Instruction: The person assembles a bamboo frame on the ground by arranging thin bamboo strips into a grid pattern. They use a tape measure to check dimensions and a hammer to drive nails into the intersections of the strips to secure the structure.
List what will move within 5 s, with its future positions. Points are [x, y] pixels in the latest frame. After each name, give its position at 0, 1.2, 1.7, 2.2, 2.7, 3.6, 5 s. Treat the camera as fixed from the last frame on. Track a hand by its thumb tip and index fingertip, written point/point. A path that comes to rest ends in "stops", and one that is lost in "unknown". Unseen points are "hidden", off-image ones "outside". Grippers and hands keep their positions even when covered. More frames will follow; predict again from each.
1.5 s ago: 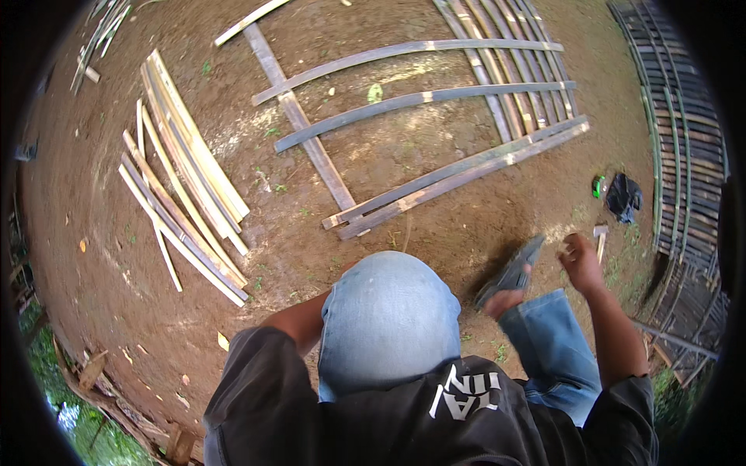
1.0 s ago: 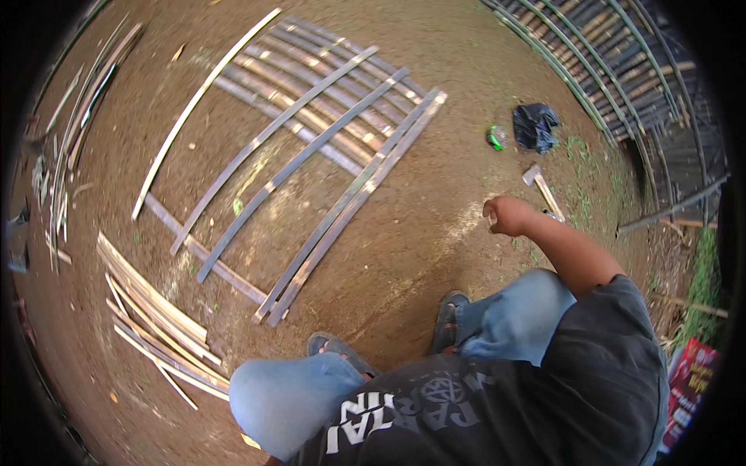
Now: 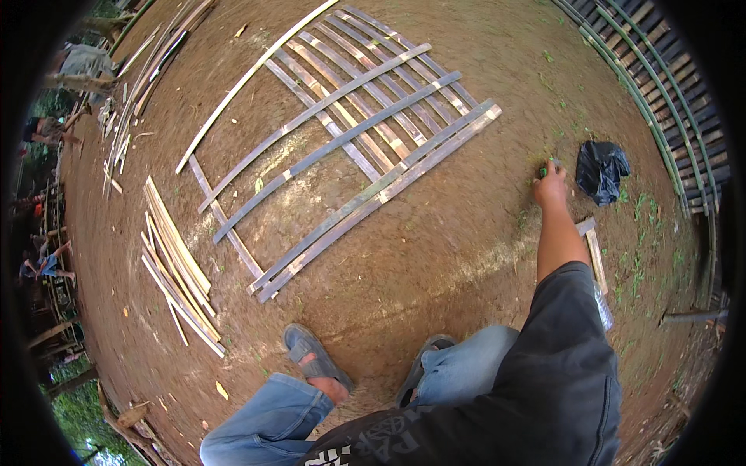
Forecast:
green tape measure with yellow blade: [548, 170] [264, 344] [300, 332] [232, 371] [248, 333] [241, 299] [245, 286]
purplish-grey bamboo strip with pale patches: [379, 200] [379, 200] [379, 200] [379, 200] [379, 200] [379, 200] [318, 238]
left hand: [336, 371]/[331, 370] [289, 382]/[270, 300] [314, 358]/[309, 300] [256, 358]/[261, 352] [265, 325]/[266, 315] [253, 311]/[254, 289] [251, 287]/[256, 275]
right hand: [538, 181]/[552, 161] [276, 370]/[266, 327] [301, 342]/[307, 314] [459, 127]/[472, 112] [350, 235]/[350, 241] [389, 177]/[386, 181] [297, 273]/[293, 261]

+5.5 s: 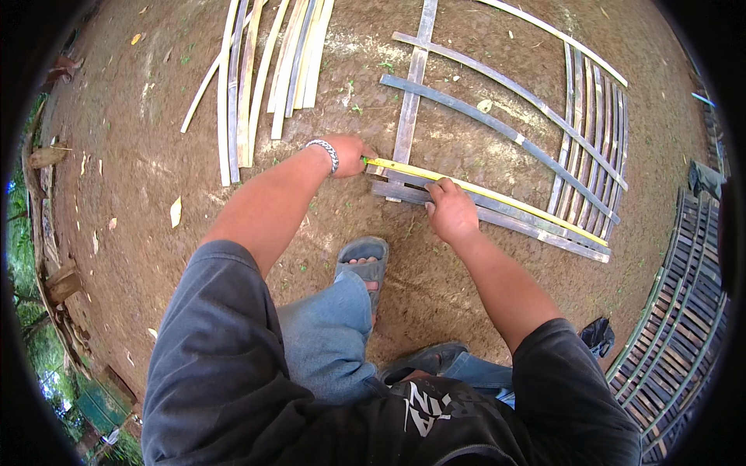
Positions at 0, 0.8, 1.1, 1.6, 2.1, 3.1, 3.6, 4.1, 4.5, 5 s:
purplish-grey bamboo strip with pale patches: [501, 220] [500, 221] [506, 221] [507, 223] [535, 231] stops
right hand: [430, 207]/[430, 187] [430, 215]/[428, 195] [434, 219]/[432, 196] [430, 216]/[430, 195] [410, 142]/[425, 127] [402, 134]/[417, 105] stops

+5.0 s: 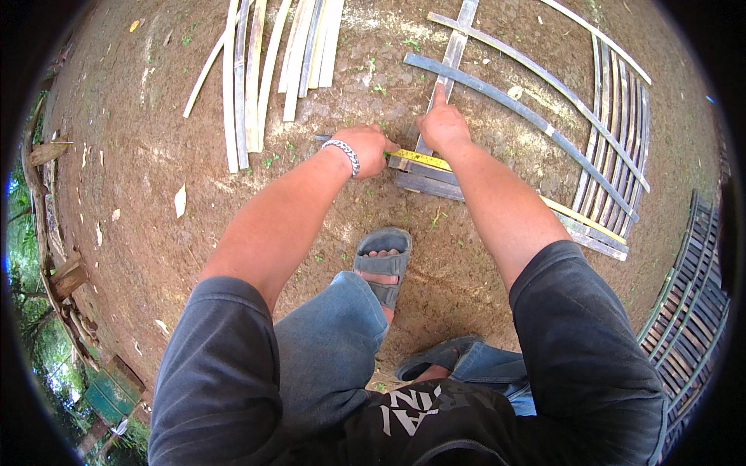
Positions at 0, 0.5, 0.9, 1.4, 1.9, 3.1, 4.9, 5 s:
green tape measure with yellow blade: [386, 154] [385, 153] [384, 154] [383, 153] [386, 154] [387, 153] [369, 144] [368, 144]
flat grey bamboo strip: [446, 78] [444, 78] [445, 79] [443, 79] [438, 77] [439, 76] [443, 59] [443, 59]
left hand: [377, 160]/[395, 149] [378, 159]/[393, 148] [378, 159]/[394, 149] [378, 158]/[393, 148] [377, 158]/[395, 150] [379, 160]/[393, 150] [362, 148]/[378, 139] [362, 148]/[379, 139]
right hand: [430, 117]/[443, 87] [431, 117]/[440, 89] [422, 119]/[442, 90] [421, 120]/[440, 90] [416, 120]/[437, 90] [420, 118]/[437, 90] [469, 311]/[479, 284] [471, 309]/[481, 282]

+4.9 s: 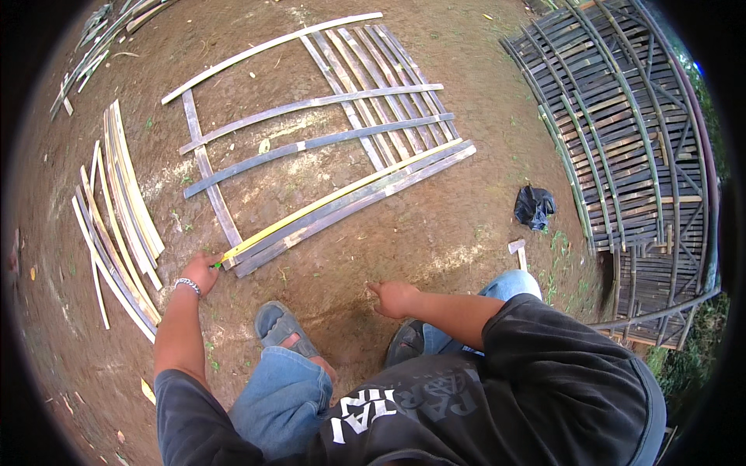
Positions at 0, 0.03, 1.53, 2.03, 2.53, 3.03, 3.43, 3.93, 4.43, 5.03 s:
right hand: [379, 310]/[370, 285] [378, 308]/[370, 283] [400, 303]/[396, 280] stops

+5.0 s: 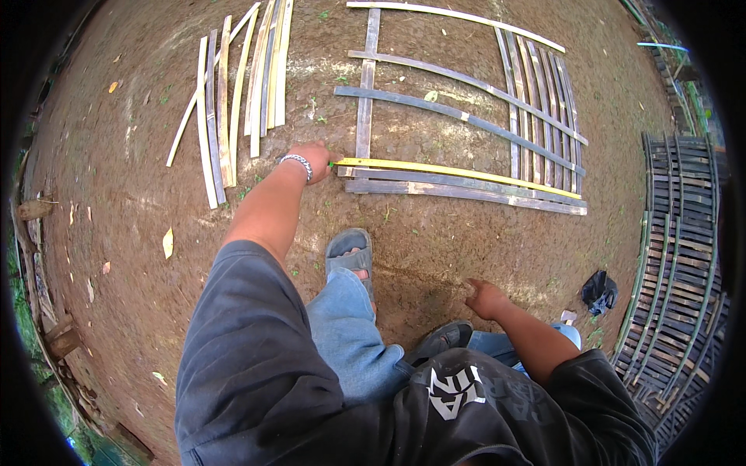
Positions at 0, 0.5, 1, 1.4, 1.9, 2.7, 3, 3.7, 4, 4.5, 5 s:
green tape measure with yellow blade: [331, 164] [332, 169] [334, 167] [336, 168] [335, 168] [335, 166] [330, 167] [403, 226] [426, 238] [413, 247] [430, 260]
left hand: [325, 170]/[337, 158] [325, 172]/[337, 162] [327, 170]/[339, 161] [326, 170]/[340, 160] [326, 171]/[339, 161] [326, 170]/[339, 160] [324, 171]/[336, 161] [402, 238]/[406, 224] [421, 250]/[419, 240] [412, 259]/[417, 246] [435, 271]/[430, 240]
right hand: [464, 301]/[469, 280] [461, 300]/[467, 278] [460, 300]/[466, 279] [461, 299]/[468, 278] [461, 297]/[467, 276] [445, 281]/[449, 259] [415, 263]/[418, 239] [495, 226]/[480, 229] [504, 229]/[496, 226] [509, 231]/[503, 230] [443, 254]/[437, 254]

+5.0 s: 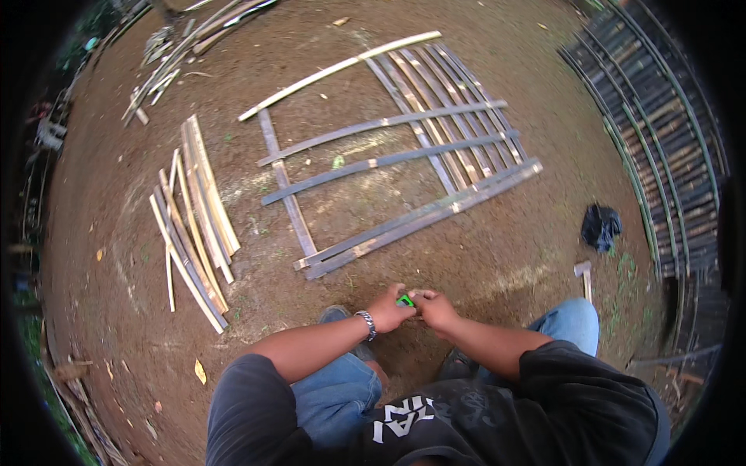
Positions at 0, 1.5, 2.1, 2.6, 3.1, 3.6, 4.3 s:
purplish-grey bamboo strip with pale patches: [434, 217] [418, 227] stops
left hand: [412, 310]/[399, 284] [321, 283]/[311, 271] [322, 281]/[312, 271] [322, 281]/[311, 273] [322, 282]/[311, 272] [324, 277]/[314, 273] [324, 276]/[317, 273]
right hand: [410, 292]/[409, 293] [335, 274]/[329, 265] stops

